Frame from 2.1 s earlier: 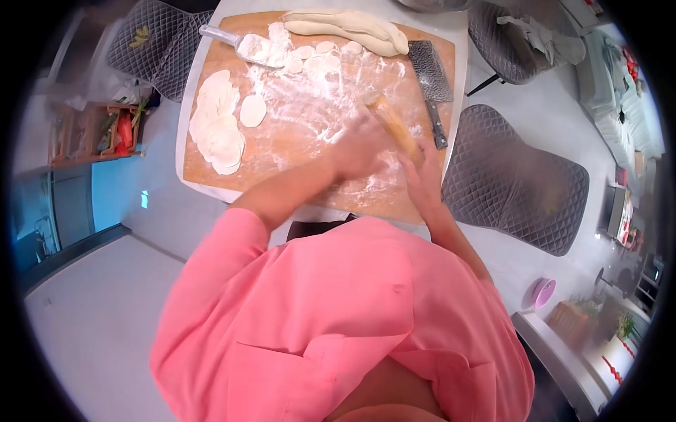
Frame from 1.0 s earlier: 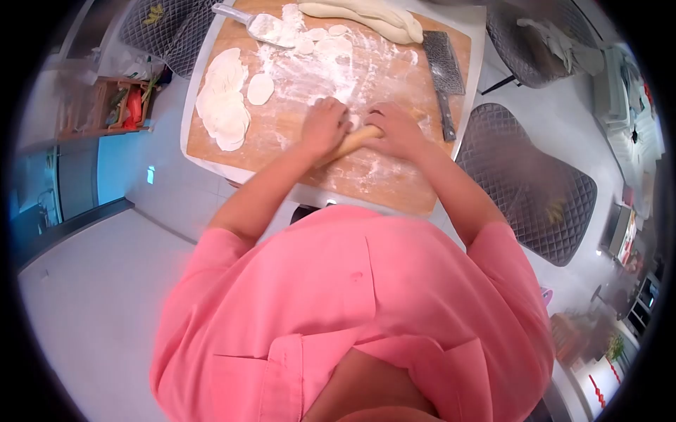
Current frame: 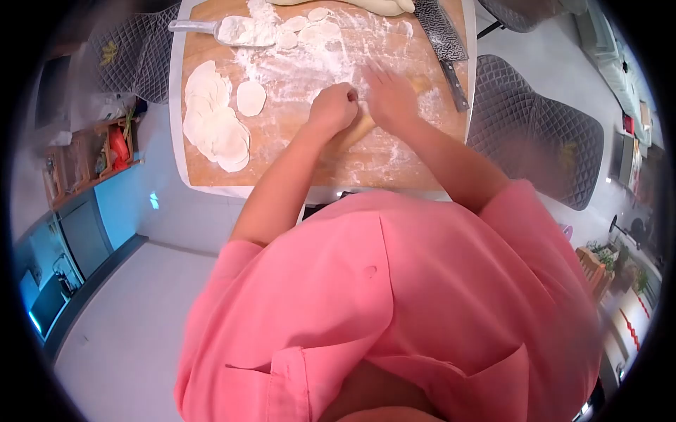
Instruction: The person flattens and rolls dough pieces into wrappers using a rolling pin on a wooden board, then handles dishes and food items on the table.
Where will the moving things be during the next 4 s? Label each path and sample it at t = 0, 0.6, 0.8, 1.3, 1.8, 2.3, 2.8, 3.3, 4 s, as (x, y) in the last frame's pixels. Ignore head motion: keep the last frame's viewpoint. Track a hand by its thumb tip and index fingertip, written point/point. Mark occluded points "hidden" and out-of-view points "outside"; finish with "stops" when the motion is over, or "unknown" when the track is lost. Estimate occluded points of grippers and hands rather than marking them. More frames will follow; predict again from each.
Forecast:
wooden rolling pin: (378, 115) (373, 110) (371, 119) (373, 128) (367, 102) (360, 94) (359, 100) (357, 124) (376, 130)
small round dough wrapper: (357, 103) (350, 105) (349, 112) (347, 116) (332, 105) (325, 98) (325, 102) (329, 116) (247, 111)
left hand: (354, 102)/(349, 101) (346, 109)/(339, 109) (335, 103)/(332, 103) (329, 111)/(329, 110) (325, 108)/(322, 107) (323, 102)/(317, 99) (316, 102)/(314, 102) (308, 105)/(308, 106) (359, 132)/(351, 105)
right hand: (373, 90)/(366, 63) (367, 90)/(360, 66) (364, 90)/(361, 65) (362, 101)/(357, 77) (344, 92)/(343, 69) (329, 73)/(330, 47) (333, 81)/(334, 52) (343, 110)/(339, 82) (386, 108)/(382, 91)

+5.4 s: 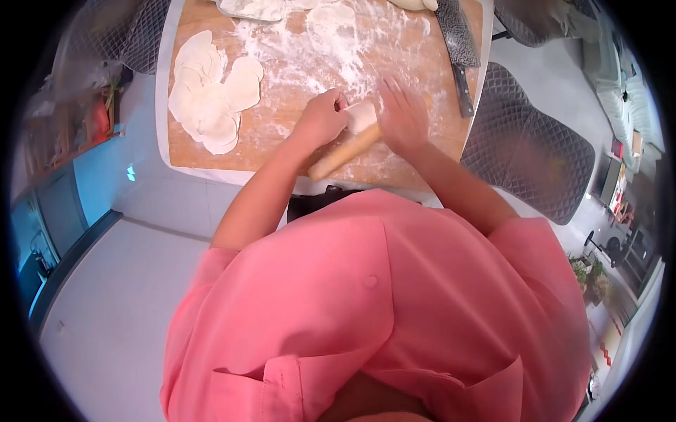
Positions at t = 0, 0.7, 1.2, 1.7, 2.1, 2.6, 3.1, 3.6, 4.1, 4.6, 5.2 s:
wooden rolling pin: (372, 135) (363, 122) (364, 133) (359, 133) (357, 136) (351, 126) (361, 142) (359, 137) (371, 140) (398, 144) (425, 93)
small round dough wrapper: (359, 116) (347, 105) (345, 114) (336, 117) (329, 122) (325, 120) (245, 84) stops
small round dough wrapper: hidden hidden hidden hidden hidden hidden hidden (326, 29) (313, 71) (365, 120) (364, 155)
left hand: (349, 107)/(343, 109) (337, 97)/(330, 96) (328, 103)/(324, 102) (319, 114)/(318, 110) (315, 109)/(310, 110) (309, 116)/(306, 114) (257, 67)/(252, 56) (331, 36)/(326, 30) (321, 76)/(317, 69) (362, 116)/(359, 114) (366, 161)/(366, 153)
right hand: (378, 99)/(375, 71) (366, 93)/(363, 63) (363, 98)/(361, 71) (351, 107)/(352, 79) (348, 106)/(345, 77) (343, 107)/(336, 75) (364, 144)/(358, 123) (358, 135)/(358, 123) (372, 140)/(372, 127) (406, 127)/(410, 117) (439, 129)/(450, 108)

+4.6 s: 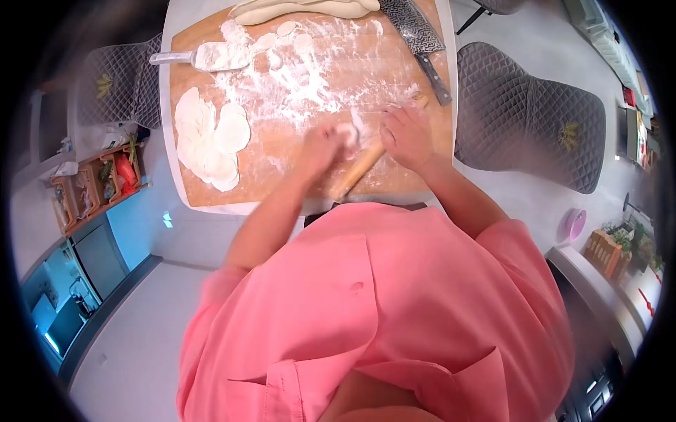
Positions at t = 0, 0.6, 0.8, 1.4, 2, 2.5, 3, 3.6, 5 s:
wooden rolling pin: (379, 149) (387, 92) (397, 82) (358, 160) (381, 125) (386, 153) (365, 158) (367, 143) (380, 159)
small round dough wrapper: (345, 134) (347, 167) (394, 164) (251, 187) (354, 156) (338, 120) (350, 136) hidden (352, 143)
left hand: (341, 131)/(339, 130) (348, 172)/(349, 165) (394, 161)/(394, 156) (252, 187)/(260, 181) (346, 160)/(354, 152) (349, 125)/(356, 124) (351, 137)/(349, 130) stops
right hand: (383, 130)/(384, 120) (414, 123)/(419, 99) (409, 125)/(419, 108) (362, 177)/(359, 171) (372, 158)/(375, 149) (410, 178)/(409, 161) (381, 153)/(376, 138) (369, 113)/(370, 85) (384, 142)/(389, 120)

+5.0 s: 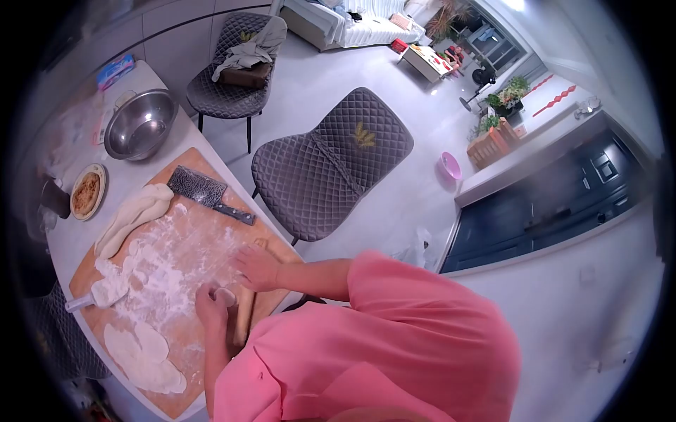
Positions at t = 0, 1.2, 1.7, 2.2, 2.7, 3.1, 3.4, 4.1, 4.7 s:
wooden rolling pin: (248, 292) (227, 279) (238, 300) (228, 290) (213, 271) (211, 269) (228, 287) (215, 281) (229, 291)
small round dough wrapper: (225, 298) hidden (225, 303) (203, 282) (205, 287) (207, 291) (208, 293) (198, 290) (208, 298)
left hand: (217, 292)/(213, 290) (211, 296)/(207, 297) (209, 303)/(208, 302) (194, 290)/(192, 288) (198, 278)/(196, 279) (192, 286)/(193, 284) (191, 292)/(191, 290) (188, 292)/(185, 291) (192, 303)/(192, 298)
right hand: (240, 280)/(231, 264) (210, 277)/(198, 259) (226, 281)/(217, 270) (221, 276)/(221, 272) (193, 257)/(179, 246) (192, 263)/(179, 249) (215, 271)/(203, 255) (203, 278)/(190, 259) (214, 281)/(201, 264)

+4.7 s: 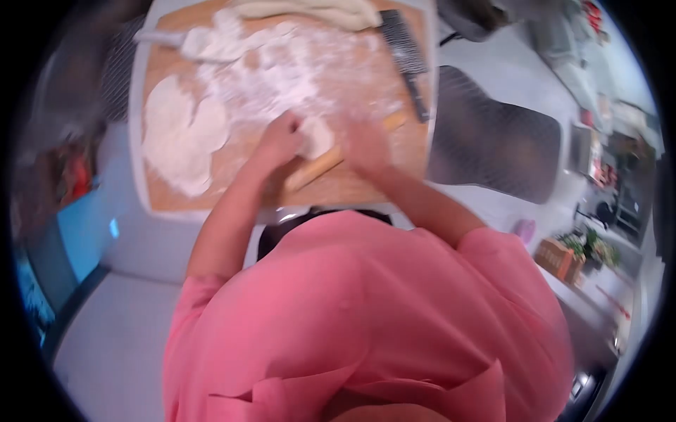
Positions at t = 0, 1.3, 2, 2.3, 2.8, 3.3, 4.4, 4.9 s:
small round dough wrapper: (314, 137) hidden (209, 131) stops
small round dough wrapper: hidden hidden hidden (310, 133) (307, 107) (315, 111) (332, 135) (323, 129)
left hand: (297, 129)/(299, 124) (237, 93)/(231, 80) (323, 154)/(333, 127) (304, 143)/(311, 125) (305, 102)/(305, 98) (315, 101)/(318, 103) (325, 131)/(319, 130) (321, 132)/(314, 130)
right hand: (340, 131)/(343, 105) (348, 163)/(345, 144) (345, 161)/(350, 151) (346, 139)/(353, 131) (350, 148)/(352, 133) (347, 146)/(351, 130) (347, 131)/(345, 104) (338, 126)/(339, 97)

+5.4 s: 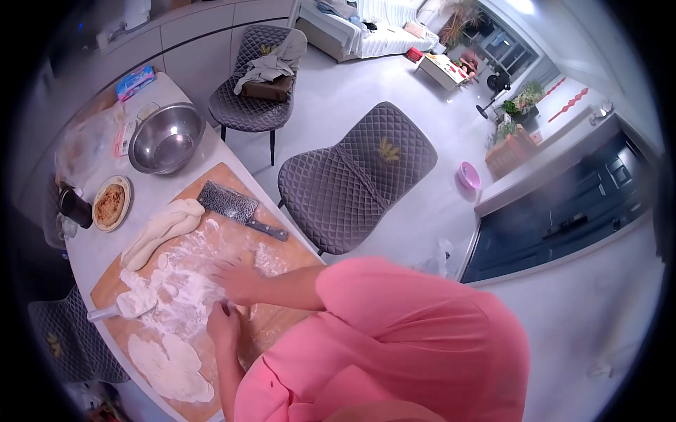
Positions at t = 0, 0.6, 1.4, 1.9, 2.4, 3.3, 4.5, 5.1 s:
wooden rolling pin: (244, 296) (246, 304) (242, 306) (246, 315) (259, 313) (256, 318) (265, 310) (275, 306)
small round dough wrapper: (234, 306) (229, 310) (229, 316) (229, 320) (237, 322) (237, 329) hidden hidden
left hand: (229, 308)/(227, 308) (222, 312)/(220, 309) (224, 314)/(222, 316) (220, 324)/(220, 324) (222, 321)/(221, 320) (223, 331)/(221, 332) (202, 257)/(178, 248) (232, 320)/(217, 300)
right hand: (228, 294)/(216, 276) (233, 296)/(216, 276) (222, 294)/(208, 272) (228, 304)/(214, 286) (241, 301)/(221, 288) (246, 313)/(228, 298) (270, 311)/(259, 293) (278, 308)/(269, 287)

